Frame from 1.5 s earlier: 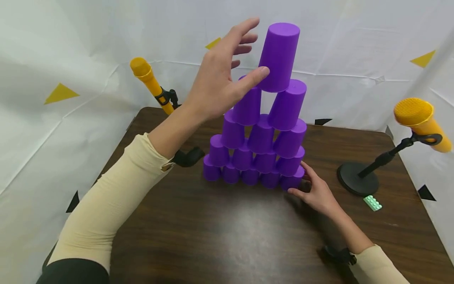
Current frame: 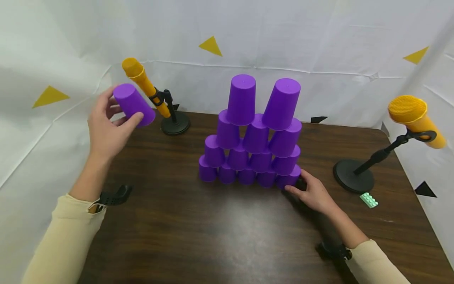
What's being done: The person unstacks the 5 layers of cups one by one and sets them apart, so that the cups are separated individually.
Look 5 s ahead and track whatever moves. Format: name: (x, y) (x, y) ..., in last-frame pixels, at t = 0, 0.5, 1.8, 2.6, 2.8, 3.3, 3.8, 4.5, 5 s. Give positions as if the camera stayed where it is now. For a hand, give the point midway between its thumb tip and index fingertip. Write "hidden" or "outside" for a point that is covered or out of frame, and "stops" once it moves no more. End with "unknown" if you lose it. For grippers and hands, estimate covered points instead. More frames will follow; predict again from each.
purple plastic cup: (134, 105) (119, 142) (119, 147) (114, 144) stops
purple plastic cup: (242, 99) (242, 99) (242, 99) (242, 99) (242, 99) (242, 99) (236, 97) (137, 117) (136, 144)
left hand: (139, 102) (121, 140) (117, 148) (179, 99) (216, 99) (244, 96) (238, 96) (140, 113) (141, 141)

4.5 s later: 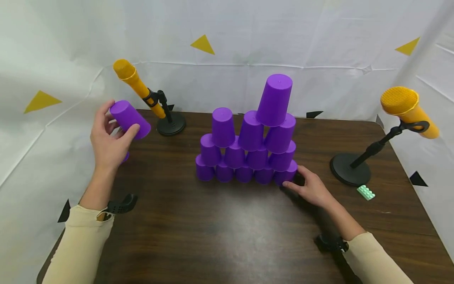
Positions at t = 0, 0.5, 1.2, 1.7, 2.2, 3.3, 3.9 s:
purple plastic cup: (131, 119) (131, 146) (133, 151) stops
left hand: (133, 115) (136, 143) (136, 147) (136, 147) (134, 145) (254, 100) (286, 94)

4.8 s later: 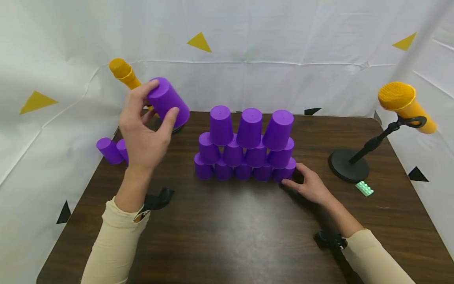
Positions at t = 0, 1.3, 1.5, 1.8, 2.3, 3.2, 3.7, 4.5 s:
purple plastic cup: (221, 125) (221, 125) (221, 125) (221, 125) (221, 125) (221, 125) (221, 125) (195, 130)

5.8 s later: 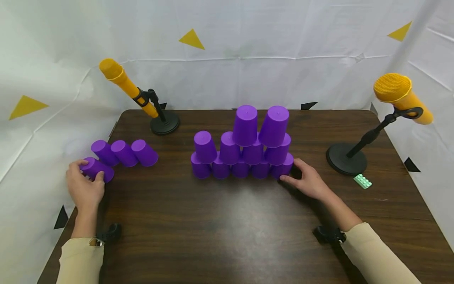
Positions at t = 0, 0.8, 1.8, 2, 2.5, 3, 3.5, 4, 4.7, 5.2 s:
purple plastic cup: (245, 125) (245, 125) (245, 125) (245, 125) (245, 125) (246, 125) (235, 130) (150, 147) (120, 170) (120, 170)
left hand: (101, 165) (101, 166) (148, 149) (191, 145) (250, 122) (251, 122) (238, 129) (154, 145) (123, 165) (123, 165)

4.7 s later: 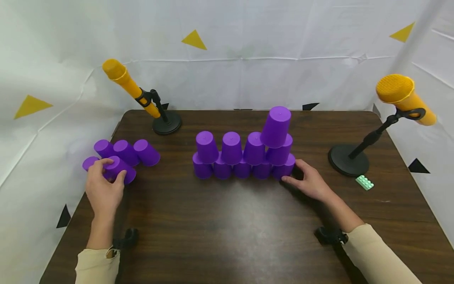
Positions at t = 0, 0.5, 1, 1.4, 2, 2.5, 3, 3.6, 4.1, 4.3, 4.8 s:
purple plastic cup: (276, 127) (276, 127) (276, 127) (276, 127) (276, 127) (276, 127) (276, 127) (277, 127) (267, 129) (242, 134) (144, 159)
left hand: (125, 165) (126, 165) (127, 166) (126, 166) (120, 164) (170, 140) (263, 129) (282, 125) (272, 129) (246, 135) (151, 157)

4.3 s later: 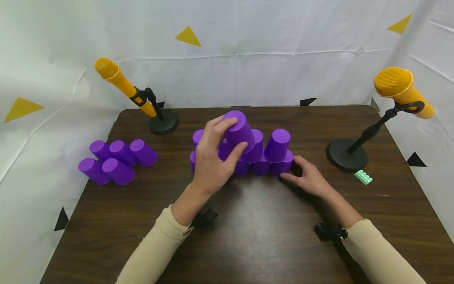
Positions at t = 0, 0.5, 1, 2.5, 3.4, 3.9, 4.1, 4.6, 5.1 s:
purple plastic cup: (239, 132) (140, 159) (141, 169) stops
purple plastic cup: (198, 138) (198, 138) (198, 138) (198, 138) (204, 146) (204, 146) (195, 148) (102, 176) (87, 191)
left hand: (243, 133) (147, 157) (146, 165) (149, 159) (208, 143) (207, 143) (197, 146) (106, 171) (90, 184)

